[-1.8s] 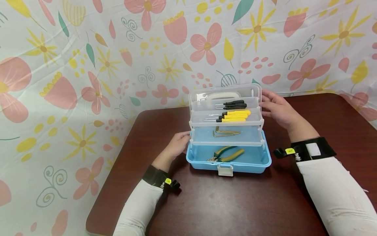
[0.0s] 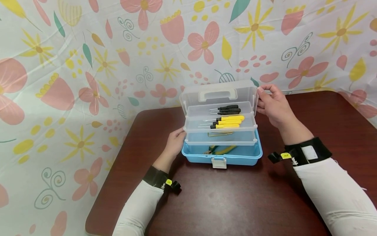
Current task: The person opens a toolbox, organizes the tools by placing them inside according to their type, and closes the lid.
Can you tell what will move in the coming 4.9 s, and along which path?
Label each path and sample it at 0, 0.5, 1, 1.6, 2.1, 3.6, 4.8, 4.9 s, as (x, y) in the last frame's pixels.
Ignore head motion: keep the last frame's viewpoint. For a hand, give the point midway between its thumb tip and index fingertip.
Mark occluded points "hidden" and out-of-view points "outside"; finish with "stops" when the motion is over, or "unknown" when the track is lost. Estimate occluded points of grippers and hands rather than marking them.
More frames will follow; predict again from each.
left hand: (193, 127) (193, 127) (192, 127) (193, 126) (189, 124) (185, 120) (195, 127) (195, 127)
right hand: (263, 89) (262, 92) (263, 94) (259, 97) (256, 103) (255, 115) (253, 121) (253, 121)

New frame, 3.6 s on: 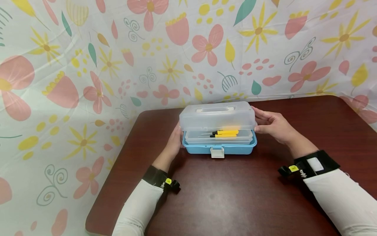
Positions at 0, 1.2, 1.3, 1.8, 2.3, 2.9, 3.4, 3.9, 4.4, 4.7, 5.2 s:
left hand: (188, 120) (197, 128) (197, 128) (198, 129) (201, 133) stops
right hand: (257, 117) (256, 123) (256, 124) (255, 123) (254, 124) (257, 117) (236, 139) (232, 146) (230, 148) (231, 149) (230, 154)

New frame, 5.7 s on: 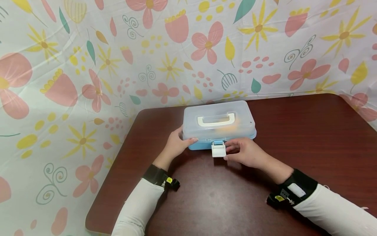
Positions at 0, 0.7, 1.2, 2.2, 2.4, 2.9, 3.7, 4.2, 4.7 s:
right hand: (230, 152) (230, 149) (231, 149) (223, 131) (223, 129) (224, 133) stops

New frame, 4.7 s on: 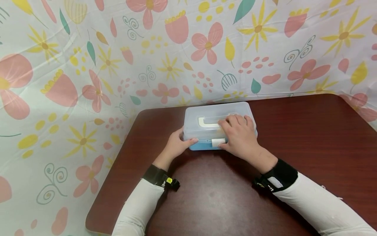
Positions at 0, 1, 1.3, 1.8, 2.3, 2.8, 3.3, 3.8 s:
right hand: (226, 135) (227, 131) (238, 128) (253, 123) (252, 123) (253, 122) stops

